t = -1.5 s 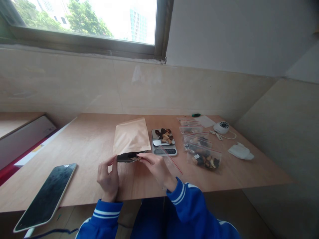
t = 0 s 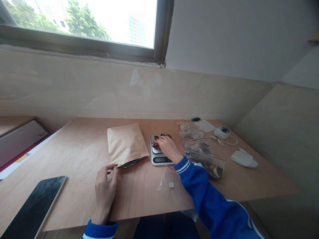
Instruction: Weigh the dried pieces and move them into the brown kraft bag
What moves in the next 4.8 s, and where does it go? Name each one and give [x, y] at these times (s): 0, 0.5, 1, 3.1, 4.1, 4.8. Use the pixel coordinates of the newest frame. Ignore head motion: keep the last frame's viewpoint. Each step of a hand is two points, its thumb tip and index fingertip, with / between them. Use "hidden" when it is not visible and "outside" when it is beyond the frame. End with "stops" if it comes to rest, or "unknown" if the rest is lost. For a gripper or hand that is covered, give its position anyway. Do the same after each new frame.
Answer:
brown kraft paper pouch: [127, 145] [128, 145] [128, 145] [137, 160] [130, 143] [128, 141]
left hand: [116, 168]/[115, 167] [116, 168]/[115, 167] [116, 168]/[115, 167] [128, 178]/[129, 173] [119, 159]/[119, 155] [120, 161]/[120, 158]
right hand: [159, 144]/[156, 144] [162, 150]/[159, 149] [161, 151]/[159, 147] [135, 174]/[130, 172] [158, 147]/[153, 145] [159, 133]/[157, 131]

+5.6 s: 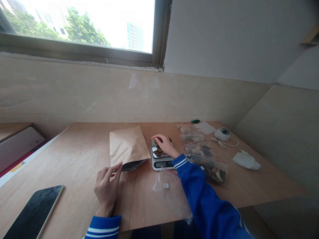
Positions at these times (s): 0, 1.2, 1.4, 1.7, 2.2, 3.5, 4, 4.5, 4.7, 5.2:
clear zip bag with red seal: [169, 191] [169, 191] [169, 191] [172, 194] [175, 198] [166, 205] [166, 182] [159, 181] stops
left hand: [121, 168]/[121, 164] [119, 166]/[118, 164] [116, 166]/[115, 165] [113, 169]/[113, 165] [169, 202]/[171, 202] [166, 205]/[168, 201] [164, 195]/[166, 200] [151, 171]/[154, 175] [149, 170]/[154, 169] [150, 169]/[154, 168]
right hand: [156, 138]/[151, 140] [171, 152]/[166, 152] [179, 162]/[173, 162] [181, 186]/[178, 178] [182, 193]/[179, 191] [177, 201]/[174, 203] [176, 168]/[173, 172] [164, 151]/[167, 146] [165, 149]/[166, 146] [167, 144]/[167, 143]

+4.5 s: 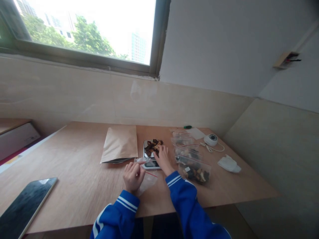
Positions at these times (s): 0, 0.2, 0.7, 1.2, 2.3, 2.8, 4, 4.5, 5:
bunch of dried brown pieces: [154, 147] [153, 147] [152, 147] [154, 147] [152, 147] [153, 147] [154, 146] [158, 143] [147, 167]
left hand: [140, 168]/[143, 172] [139, 167]/[143, 166] [139, 166]/[144, 165] [138, 165]/[143, 163] [139, 165]/[143, 164] [139, 164]/[144, 163] [138, 165]/[142, 163] [137, 163]/[142, 162] [136, 162]/[140, 161]
right hand: [155, 152]/[158, 147] [156, 150]/[158, 148] [158, 146]/[158, 145] [149, 156]/[149, 153] [155, 149]/[157, 140] [160, 147]/[159, 144] [151, 145]/[152, 146] [158, 136]/[156, 139] [141, 159]/[140, 162]

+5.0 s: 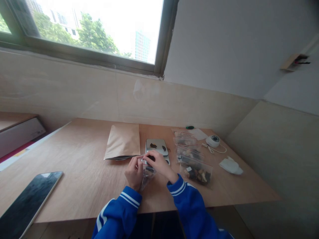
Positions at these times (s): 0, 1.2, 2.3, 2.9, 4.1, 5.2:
clear zip bag with red seal: [148, 173] [143, 168] [143, 170] [142, 168] [143, 169] [144, 170]
bunch of dried brown pieces: [149, 165] [144, 169] [143, 174] [142, 171] [144, 174] [144, 175]
left hand: [139, 159]/[143, 158] [137, 161]/[142, 156] [129, 160]/[135, 156] [130, 160]/[135, 155] [133, 158]/[138, 155] [133, 158]/[138, 155]
right hand: [144, 157]/[143, 159] [143, 157]/[138, 160] [158, 161]/[160, 158] [155, 146]/[156, 141] [159, 146]/[163, 145] [161, 147]/[157, 144]

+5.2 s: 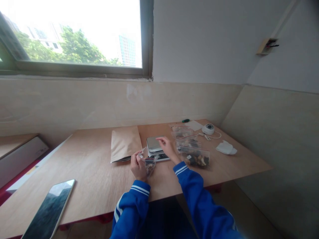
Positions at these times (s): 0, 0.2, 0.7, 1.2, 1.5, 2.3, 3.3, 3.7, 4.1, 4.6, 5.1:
clear zip bag with red seal: [149, 165] [148, 164] [149, 163] [149, 163] [149, 162] [147, 164] [155, 164] [157, 162] [158, 162] [158, 164] [161, 164]
bunch of dried brown pieces: [149, 169] [149, 167] [149, 168] [150, 168] [149, 167] [148, 168] [156, 168] [157, 165] [158, 165] [159, 167] [161, 167]
left hand: [137, 156]/[141, 152] [137, 156]/[141, 152] [136, 156]/[141, 153] [137, 156]/[141, 153] [137, 156]/[141, 153] [136, 156]/[140, 153] [144, 153]/[143, 152] [144, 153]/[143, 153] [145, 155]/[144, 156] [146, 156]/[145, 158] [148, 156]/[147, 158]
right hand: [161, 142]/[156, 140] [172, 146]/[166, 141] [171, 146]/[168, 145] [165, 139]/[161, 136] [171, 141]/[167, 138] [154, 147]/[155, 140] [161, 159]/[156, 160] [168, 156]/[163, 156] [171, 154]/[169, 155] [174, 154]/[170, 154] [175, 153]/[170, 154]

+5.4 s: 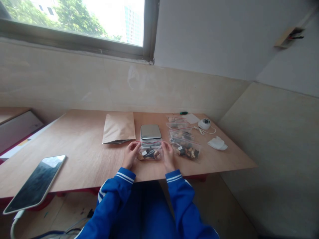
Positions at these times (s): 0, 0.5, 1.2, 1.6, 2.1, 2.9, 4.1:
clear zip bag with red seal: [150, 151] [150, 152] [150, 152] [150, 153] [149, 154] [148, 154] [145, 155]
left hand: [140, 144]/[141, 144] [140, 144]/[140, 144] [142, 145]/[142, 145] [142, 146]/[141, 147] [144, 147]/[144, 147] [145, 148]/[145, 147] [144, 149]/[144, 150]
right hand: [163, 143]/[161, 142] [164, 143]/[162, 143] [160, 144]/[159, 143] [161, 144]/[160, 144] [158, 145]/[157, 145] [156, 147]/[154, 145] [146, 147]/[146, 149]

